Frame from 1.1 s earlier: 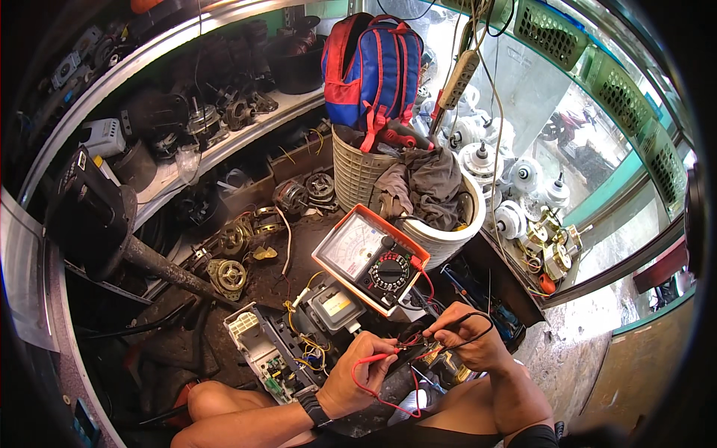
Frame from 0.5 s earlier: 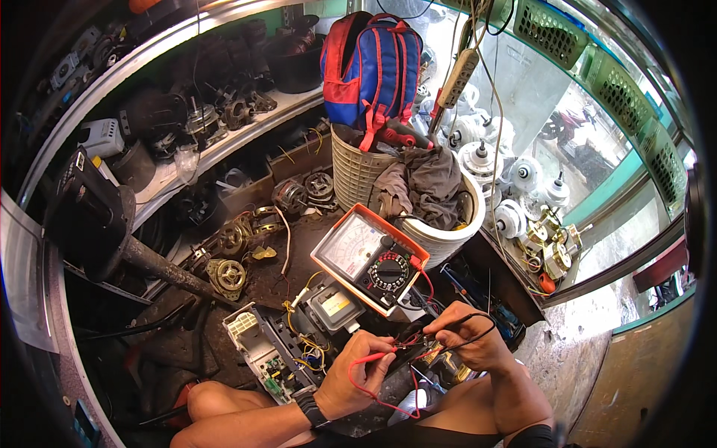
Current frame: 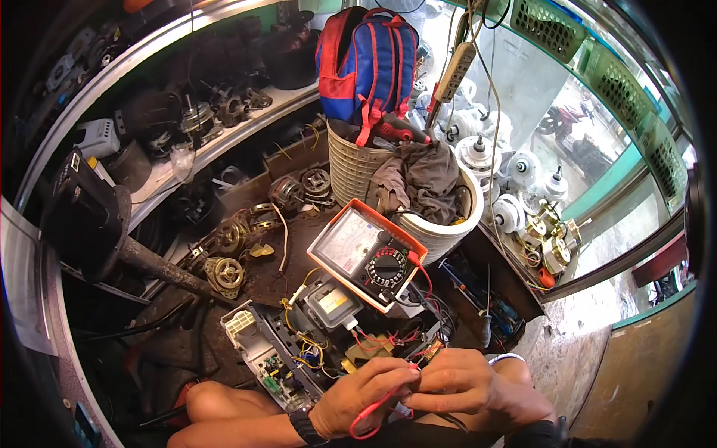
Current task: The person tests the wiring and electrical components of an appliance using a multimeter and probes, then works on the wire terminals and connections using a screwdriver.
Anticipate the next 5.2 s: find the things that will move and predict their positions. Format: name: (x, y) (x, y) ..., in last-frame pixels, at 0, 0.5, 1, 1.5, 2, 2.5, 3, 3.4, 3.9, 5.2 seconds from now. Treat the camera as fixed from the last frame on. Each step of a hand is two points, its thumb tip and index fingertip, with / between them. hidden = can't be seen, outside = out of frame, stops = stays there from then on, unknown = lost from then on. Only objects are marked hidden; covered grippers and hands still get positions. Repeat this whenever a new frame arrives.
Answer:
red multimeter probe: (401, 384) (410, 394) (436, 377) (465, 319) (447, 325) (446, 324) (444, 326) (447, 330) (448, 331) (457, 333)
black multimeter probe: (433, 345) (421, 367) (408, 391) (399, 398) (376, 367) (377, 366) (380, 365) (383, 369) (385, 368) (391, 366)
left hand: (400, 398)/(417, 369) (402, 400)/(423, 368) (393, 391)/(418, 355) (384, 388)/(418, 373) (386, 366)/(390, 354) (388, 366)/(392, 351) (388, 374)/(395, 354) (384, 374)/(396, 355) (384, 372)/(398, 355) (390, 377)/(401, 361)
right hand: (423, 402)/(407, 401) (421, 401)/(408, 392) (450, 398)/(440, 391) (483, 321)/(477, 308) (435, 336)/(441, 324) (437, 330)/(440, 323) (434, 332)/(435, 326) (435, 337)/(436, 330) (435, 338)/(435, 331) (448, 342)/(450, 334)

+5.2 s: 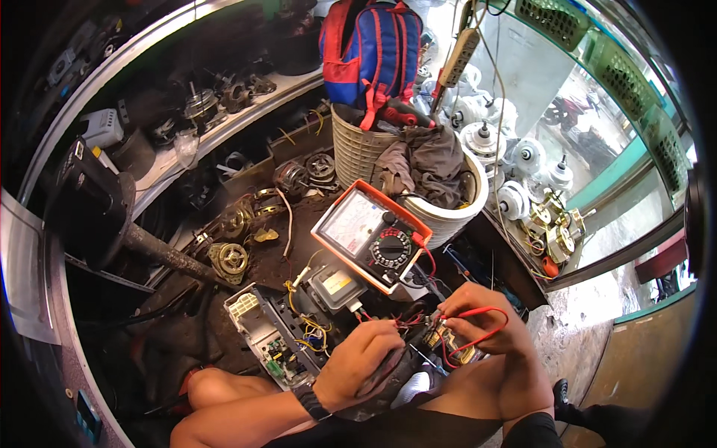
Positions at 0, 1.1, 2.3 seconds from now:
red multimeter probe: (458, 316) (477, 335) hidden
black multimeter probe: (392, 349) hidden (403, 325)
left hand: (391, 360)/(402, 344) (363, 357)/(371, 345) (391, 332)/(392, 317)
right hand: (449, 324)/(451, 316) (467, 337)/(464, 330) (439, 315)/(436, 298)

